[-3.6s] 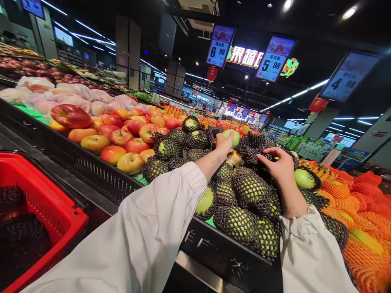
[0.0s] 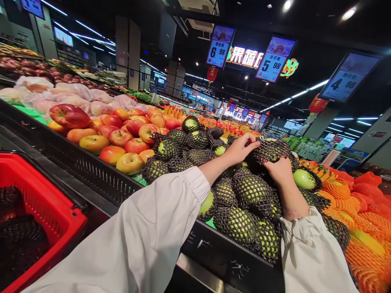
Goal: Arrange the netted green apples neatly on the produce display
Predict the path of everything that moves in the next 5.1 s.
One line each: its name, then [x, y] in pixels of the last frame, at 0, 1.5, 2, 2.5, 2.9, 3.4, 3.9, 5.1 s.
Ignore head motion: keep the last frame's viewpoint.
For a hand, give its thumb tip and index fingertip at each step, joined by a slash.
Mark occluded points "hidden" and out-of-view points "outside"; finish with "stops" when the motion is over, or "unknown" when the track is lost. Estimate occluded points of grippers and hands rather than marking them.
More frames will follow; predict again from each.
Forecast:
green apple: [264, 151] [257, 141] [240, 128] [231, 123] [221, 127] [223, 131] [225, 133] [220, 138]
black foam net sleeve: [268, 151] [257, 138] [238, 127] [231, 121] [222, 127] [224, 130] [225, 132] [219, 136]
left hand: [260, 143]/[254, 145] [252, 131]/[257, 140] [230, 120]/[244, 126] [230, 119]/[227, 124] [235, 129]/[212, 126] [232, 128]/[242, 120] [219, 138]/[229, 129] [235, 171]/[235, 162]
right hand: [258, 157]/[263, 150] [256, 156]/[274, 138] [274, 149]/[268, 146] [274, 151]/[284, 147] [290, 155]/[300, 145] [252, 165]/[253, 157] [251, 166]/[254, 157] [264, 153]/[268, 144]

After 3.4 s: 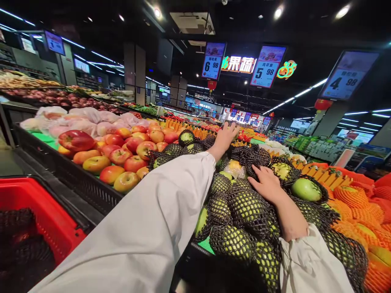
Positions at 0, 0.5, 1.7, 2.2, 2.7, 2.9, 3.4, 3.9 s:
green apple: [225, 177] [225, 177] hidden hidden hidden hidden hidden [234, 153]
black foam net sleeve: hidden hidden [257, 163] [259, 166] [250, 167] [250, 164] [260, 159] hidden
left hand: [228, 138]/[237, 129] [218, 148]/[227, 137] [233, 182]/[233, 172] [235, 182]/[242, 184] [228, 185]/[243, 182] [227, 185]/[242, 182] [232, 185]/[244, 179] [234, 163]/[239, 146]
right hand: [249, 176]/[252, 166] [249, 176]/[252, 166] [259, 164]/[263, 153] [263, 162]/[272, 151] [239, 184]/[246, 166] [240, 184]/[250, 162] [247, 170]/[273, 147] unknown

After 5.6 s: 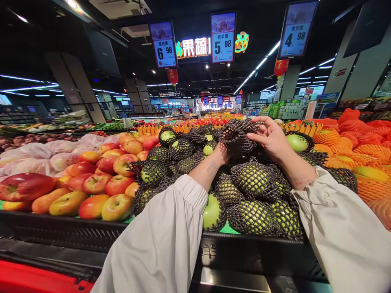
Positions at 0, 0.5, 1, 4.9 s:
green apple: hidden [238, 135] [237, 134] [244, 143]
black foam net sleeve: [239, 137] [247, 137] [257, 136] [244, 142]
right hand: [248, 137]/[254, 122] [248, 135]/[253, 129] [248, 134]/[253, 131] [242, 148]/[241, 128]

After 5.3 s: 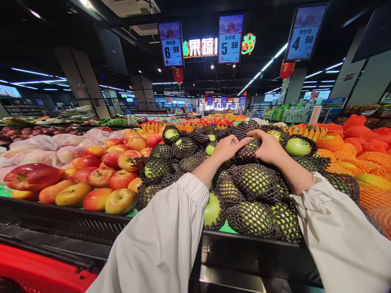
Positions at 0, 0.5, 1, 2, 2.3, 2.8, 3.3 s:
green apple: [247, 149] [247, 149] [247, 147] [246, 138] [248, 137] [241, 133] [250, 136]
black foam net sleeve: [248, 148] [248, 148] [248, 147] [249, 138] [251, 137] [242, 134] [250, 136]
left hand: [250, 140]/[238, 147] [247, 135]/[240, 140] [244, 131]/[235, 145] [253, 142]/[244, 131] [251, 139]/[248, 135] [242, 128]/[242, 130] [249, 133]/[244, 139]
right hand: [246, 151]/[246, 136] [244, 155]/[244, 137] [245, 150]/[243, 136] [261, 124]/[260, 127] [262, 122]/[266, 127] [249, 141]/[255, 122] [242, 149]/[252, 118]

